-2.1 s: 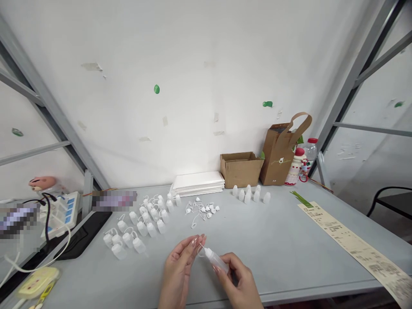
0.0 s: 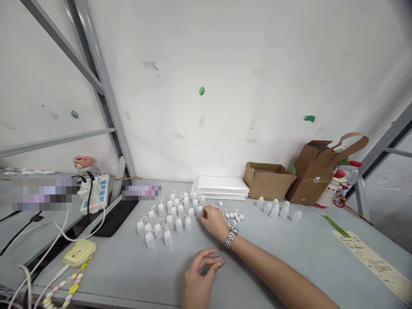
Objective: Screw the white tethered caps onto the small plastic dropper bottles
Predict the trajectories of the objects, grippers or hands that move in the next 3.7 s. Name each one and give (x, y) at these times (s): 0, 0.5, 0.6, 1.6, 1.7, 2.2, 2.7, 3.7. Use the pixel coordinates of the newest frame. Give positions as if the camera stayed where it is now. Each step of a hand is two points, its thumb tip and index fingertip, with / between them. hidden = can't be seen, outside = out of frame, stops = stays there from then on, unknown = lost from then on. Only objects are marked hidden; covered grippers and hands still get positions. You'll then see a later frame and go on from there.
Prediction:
small translucent dropper bottle: (268, 208) hidden hidden (247, 262) (247, 260) (245, 267) (244, 267) (248, 265)
white tethered cap: (219, 228) (219, 228) (219, 228) (218, 227) (221, 229) (243, 252) (239, 253) (246, 250)
left hand: (220, 258)/(216, 254) (223, 260)/(218, 256) (223, 258)/(217, 255) (221, 233)/(224, 234) (224, 234)/(226, 237) (246, 256)/(248, 253) (242, 252)/(241, 251) (251, 252)/(247, 246)
right hand: (199, 214)/(201, 218) (251, 205)/(249, 200) (263, 203)/(263, 200) (245, 265)/(241, 260) (245, 264)/(240, 257) (243, 270)/(242, 276) (243, 270)/(239, 271) (247, 269)/(241, 259)

